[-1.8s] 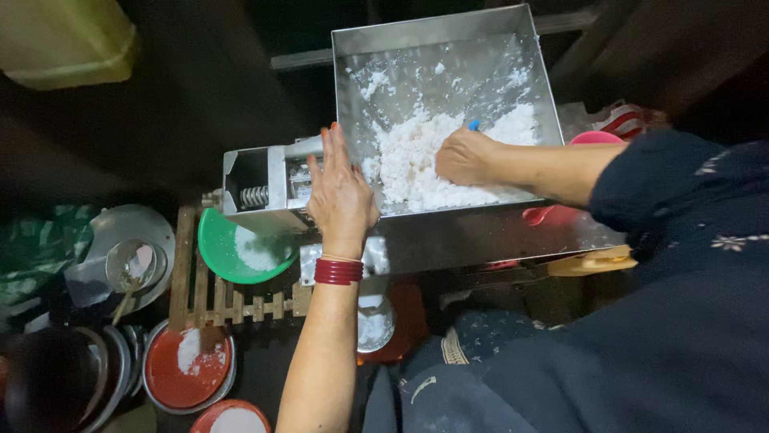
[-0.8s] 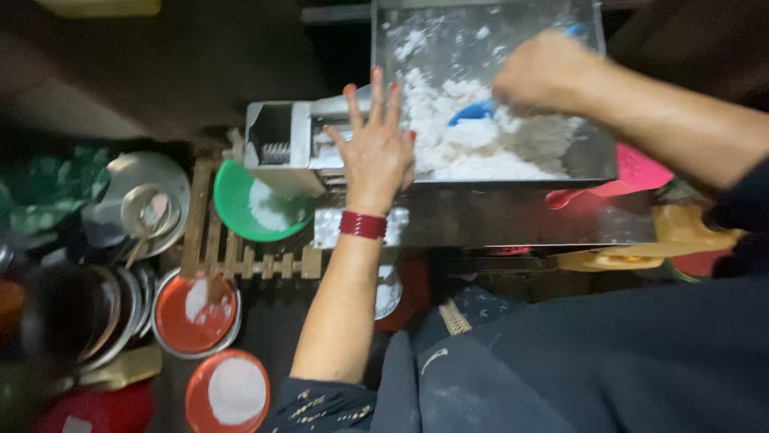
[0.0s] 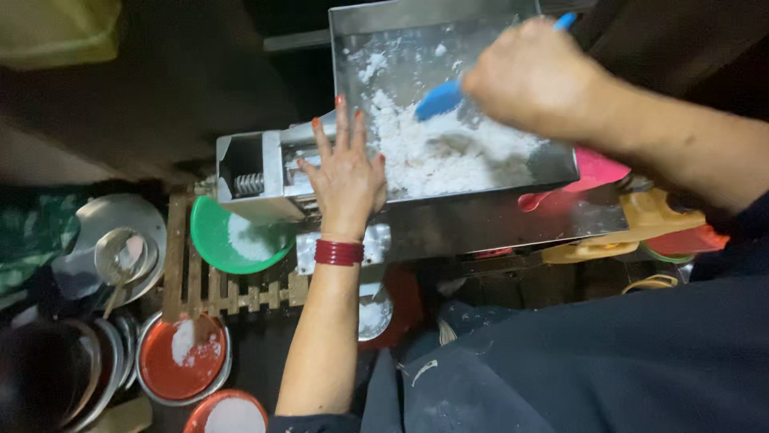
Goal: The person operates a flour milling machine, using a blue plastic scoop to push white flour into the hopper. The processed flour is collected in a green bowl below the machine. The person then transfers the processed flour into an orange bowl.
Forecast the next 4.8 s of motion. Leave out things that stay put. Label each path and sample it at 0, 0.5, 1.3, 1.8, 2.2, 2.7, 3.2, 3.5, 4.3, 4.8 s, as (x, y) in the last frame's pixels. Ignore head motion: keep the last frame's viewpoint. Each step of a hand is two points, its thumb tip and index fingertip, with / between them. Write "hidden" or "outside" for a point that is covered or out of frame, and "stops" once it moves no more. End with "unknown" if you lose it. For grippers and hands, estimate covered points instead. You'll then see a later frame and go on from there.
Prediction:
blue plastic scoop: (445, 97) (434, 123) (464, 109) (444, 143) (439, 163) (442, 113) (445, 151) (434, 123) (428, 135) (421, 141)
left hand: (381, 161)/(360, 112) (379, 164)/(357, 117) (377, 172)/(353, 128) stops
right hand: (496, 104)/(507, 102) (463, 116)/(478, 117) (516, 100)/(525, 101) (472, 141)/(482, 138) (474, 161)/(481, 159) (476, 112)/(485, 115) (478, 146)/(481, 147) (461, 135)/(470, 133) (455, 129)/(468, 132) (446, 138)/(456, 138)

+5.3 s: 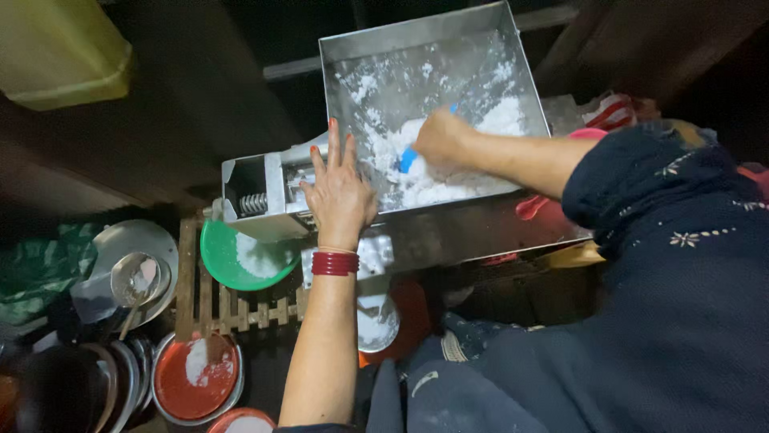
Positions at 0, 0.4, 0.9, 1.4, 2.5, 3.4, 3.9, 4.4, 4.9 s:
blue plastic scoop: (410, 156) (377, 132) (423, 105) (444, 117) (447, 168) (430, 113) (421, 176) (423, 121) (418, 149)
right hand: (433, 159)/(438, 154) (421, 115)/(420, 119) (451, 102)/(459, 101) (489, 101)/(499, 103) (471, 164)/(482, 158) (443, 149)/(448, 144) (444, 176)/(457, 178) (452, 120)/(463, 122) (443, 151)/(446, 148)

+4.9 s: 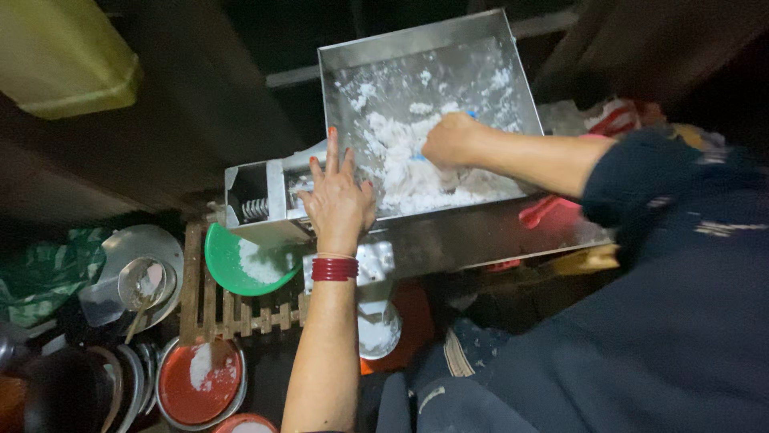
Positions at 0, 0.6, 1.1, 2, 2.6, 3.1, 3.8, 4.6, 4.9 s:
blue plastic scoop: (419, 155) (421, 148) (433, 135) (429, 163) (434, 154) (406, 134) (428, 158) (420, 141) (514, 147)
right hand: (444, 158)/(448, 155) (433, 153)/(441, 153) (457, 143)/(460, 142) (448, 160)/(454, 159) (458, 156)/(456, 152) (426, 137)/(430, 140) (451, 162)/(453, 157) (439, 129)/(449, 129) (547, 120)/(562, 117)

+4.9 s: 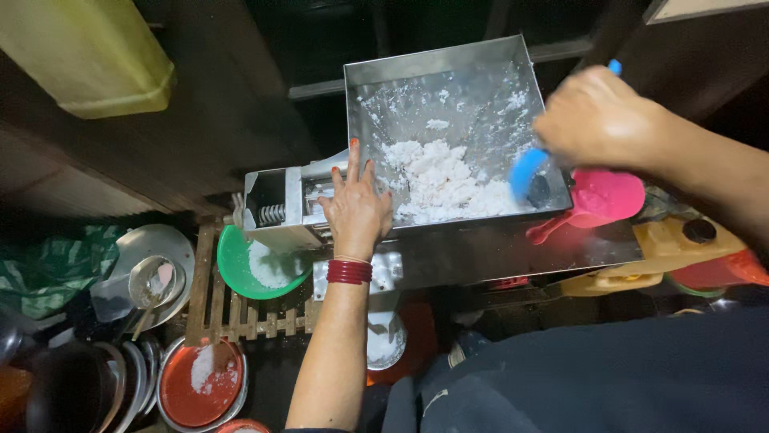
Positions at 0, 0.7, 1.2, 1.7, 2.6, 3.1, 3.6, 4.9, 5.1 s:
blue plastic scoop: (529, 167) (451, 163) (445, 176) (432, 167) (433, 116) (424, 143) (429, 159) (425, 148) (434, 172)
left hand: (388, 195)/(369, 162) (388, 197)/(368, 165) (388, 197)/(368, 164) (388, 197)/(369, 164) (386, 197)/(368, 164) (382, 194)/(369, 162) (375, 182)/(364, 140) stops
right hand: (563, 143)/(578, 140) (467, 146)/(486, 148) (466, 175)/(467, 172) (444, 167)/(442, 168) (462, 128)/(469, 130) (450, 147)/(462, 151) (450, 161)/(457, 161) (445, 159)/(451, 161) (457, 176)/(460, 176)

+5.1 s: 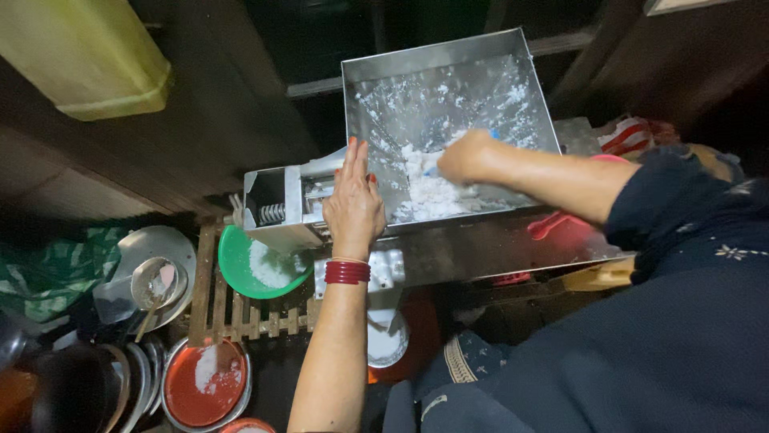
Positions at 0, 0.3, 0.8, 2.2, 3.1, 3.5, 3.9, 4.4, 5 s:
blue plastic scoop: (434, 170) (439, 157) (423, 164) (434, 147) (432, 164) (437, 189) (456, 124) (411, 162) (412, 146)
left hand: (371, 179)/(362, 141) (372, 182)/(361, 143) (375, 185)/(363, 144) (379, 184)/(362, 142) (380, 184)/(362, 143) (376, 182)/(363, 138) (379, 183)/(364, 143) (387, 174)/(367, 157) (262, 308)/(256, 301)
right hand: (458, 173)/(460, 173) (464, 160)/(470, 160) (440, 167)/(445, 167) (471, 144)/(474, 143) (454, 155)/(457, 153) (457, 167)/(460, 167) (470, 128)/(478, 121) (457, 176)/(455, 165) (450, 166)/(446, 162)

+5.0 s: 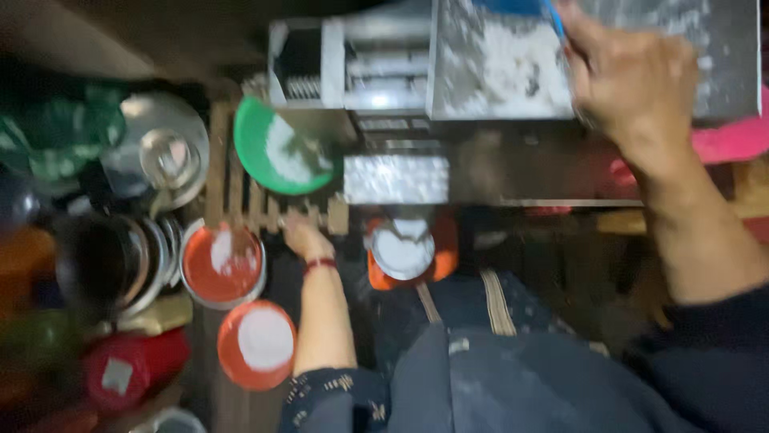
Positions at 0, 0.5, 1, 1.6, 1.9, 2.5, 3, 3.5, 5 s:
blue plastic scoop: (529, 6) (530, 10) (543, 14) (539, 6) outside (533, 35) (529, 37) (546, 95) hidden
green plastic bowl: (284, 148) (278, 163) (279, 174) (288, 172) stops
left hand: (288, 205)/(280, 197) (310, 176)/(285, 178) (298, 194)/(262, 208) (283, 151)/(242, 149) (462, 73)/outside (445, 69)/outside (445, 83)/outside (445, 75)/outside unknown
right hand: (580, 45)/(574, 38) (572, 61)/(575, 25) (576, 68)/(585, 33) (572, 54)/(579, 21) (575, 48)/outside (575, 40)/(550, 24) (559, 59)/(565, 56) (581, 84)/(581, 78) unknown

